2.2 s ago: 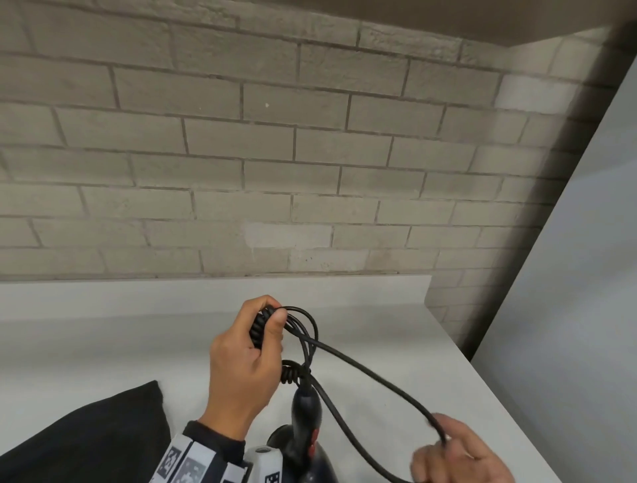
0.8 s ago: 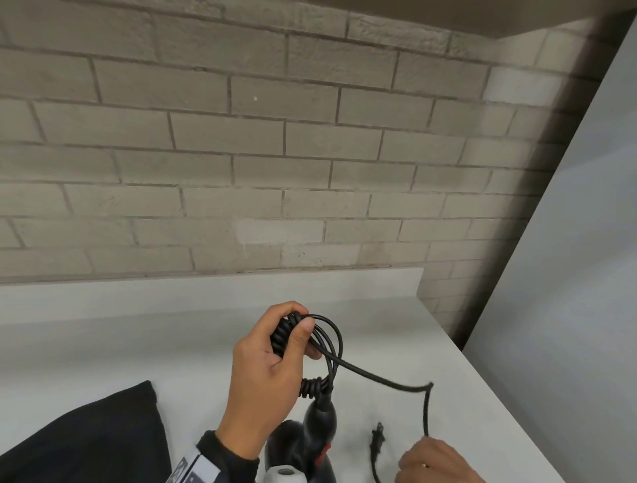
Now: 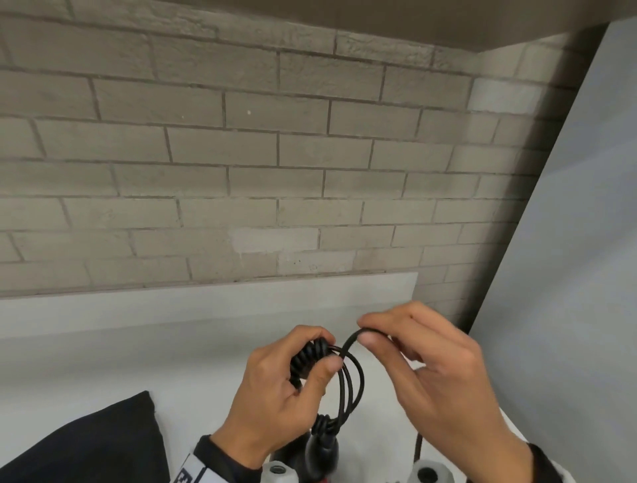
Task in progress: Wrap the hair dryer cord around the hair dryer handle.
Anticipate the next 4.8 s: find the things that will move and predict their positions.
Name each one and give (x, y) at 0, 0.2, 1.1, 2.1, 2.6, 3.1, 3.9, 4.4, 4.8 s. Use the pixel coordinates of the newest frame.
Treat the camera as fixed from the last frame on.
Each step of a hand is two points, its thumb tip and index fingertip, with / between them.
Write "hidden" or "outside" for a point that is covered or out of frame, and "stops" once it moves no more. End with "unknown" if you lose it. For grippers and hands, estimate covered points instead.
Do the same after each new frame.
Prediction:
black hair dryer with coiled cord: (321, 446) (317, 446) (319, 422) (314, 429) (306, 423) (311, 420) (307, 414) (309, 424) (307, 418)
left hand: (342, 362)/(336, 346) (350, 373)/(332, 355) (320, 338)/(320, 332) (318, 335)/(315, 318) (316, 337)/(315, 324) (323, 329)/(313, 320) (310, 325)/(303, 316) (316, 334)/(313, 323) (309, 326)/(303, 317)
right hand: (365, 336)/(359, 326) (348, 315)/(346, 309) (314, 385)/(315, 376) (330, 360)/(336, 366) (325, 386)/(343, 374) (348, 375)/(334, 355) (417, 407)/(367, 377) (312, 419)/(312, 385) outside/(344, 456)

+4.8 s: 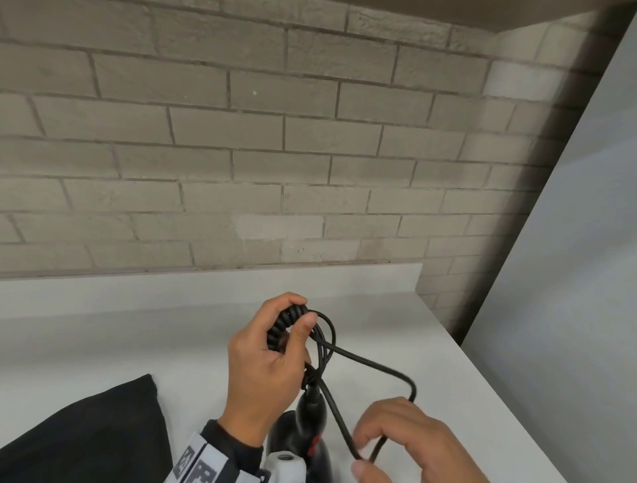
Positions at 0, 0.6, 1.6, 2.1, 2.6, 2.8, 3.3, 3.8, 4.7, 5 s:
black hair dryer with coiled cord: (312, 408) (311, 412) (314, 414) (315, 441) (318, 425) (321, 421) (318, 430) (326, 422) (323, 414) (324, 405)
left hand: (314, 316)/(308, 306) (301, 322)/(299, 309) (314, 324)/(313, 316) (342, 365)/(325, 343) (320, 331)/(314, 318) (328, 335)/(318, 309) (329, 331)/(318, 314) (335, 338)/(320, 323) (329, 330)/(322, 318) (328, 323)/(318, 311)
right hand: (342, 480)/(348, 447) (372, 432)/(363, 434) (347, 383)/(340, 373) (341, 315)/(343, 311) (309, 382)/(308, 358) (318, 375)/(315, 375) (320, 371)/(324, 338) (323, 354)/(344, 332) (327, 395)/(324, 388) (407, 365)/(365, 388)

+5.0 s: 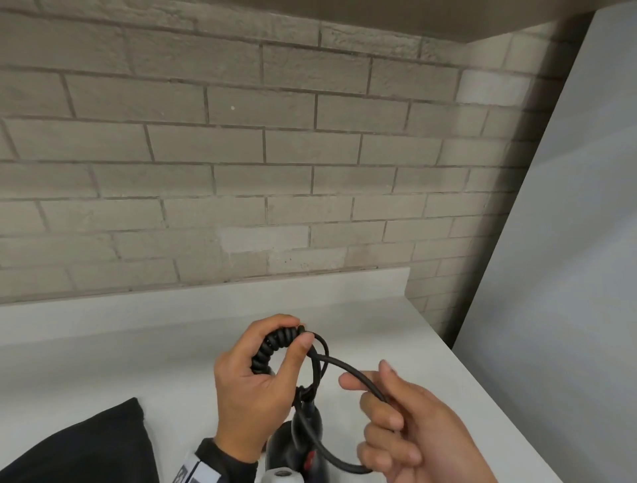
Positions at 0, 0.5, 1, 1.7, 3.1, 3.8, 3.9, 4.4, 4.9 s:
black hair dryer with coiled cord: (307, 420) (300, 418) (304, 426) (295, 426) (302, 453) (299, 455) (302, 456) (311, 451) (304, 448)
left hand: (310, 336)/(299, 324) (292, 336)/(283, 325) (300, 336)/(291, 324) (288, 335)/(281, 324) (311, 355)/(303, 351) (308, 366)/(293, 355) (308, 368)/(295, 354) (320, 367)/(309, 351) (303, 361)/(295, 350)
right hand: (387, 375)/(347, 400) (347, 442)/(331, 416) (394, 383)/(402, 370) (378, 437)/(366, 436) (351, 345)/(349, 339) (320, 442)/(326, 421) (325, 450)/(326, 444) (299, 433)/(295, 426) (354, 385)/(345, 384)

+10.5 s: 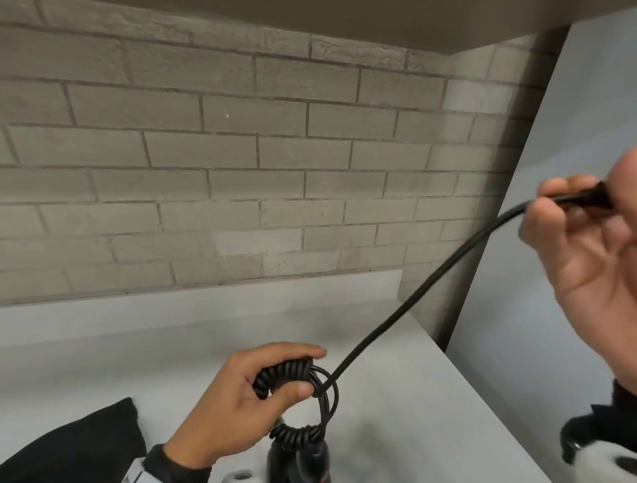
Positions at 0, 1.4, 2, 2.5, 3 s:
black hair dryer with coiled cord: (313, 454) (317, 451) (322, 446) (319, 451) (328, 437)
left hand: (318, 400)/(323, 358) (314, 379)/(317, 354) (327, 378)/(322, 353) (330, 380)/(334, 360) (327, 371)/(319, 352)
right hand: outside/(554, 191) (304, 377)/(296, 376) (328, 421)/(339, 361) (309, 419)/(327, 384) (550, 371)/(527, 370)

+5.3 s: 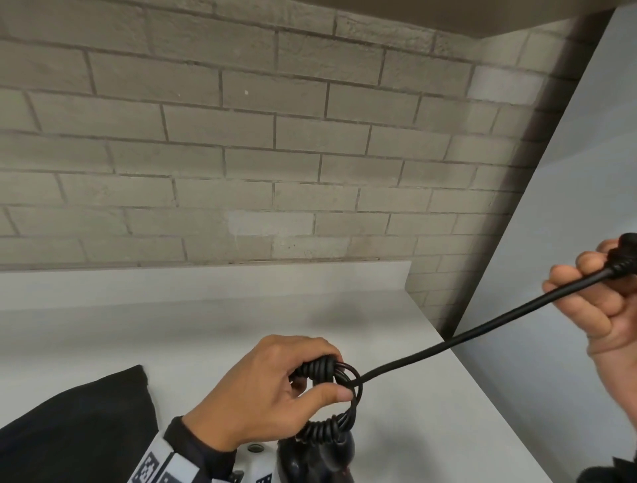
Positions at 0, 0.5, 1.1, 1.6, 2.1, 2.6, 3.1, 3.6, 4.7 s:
black hair dryer with coiled cord: hidden hidden hidden (341, 451) (345, 436) (348, 436) (335, 433) (349, 413) (353, 432)

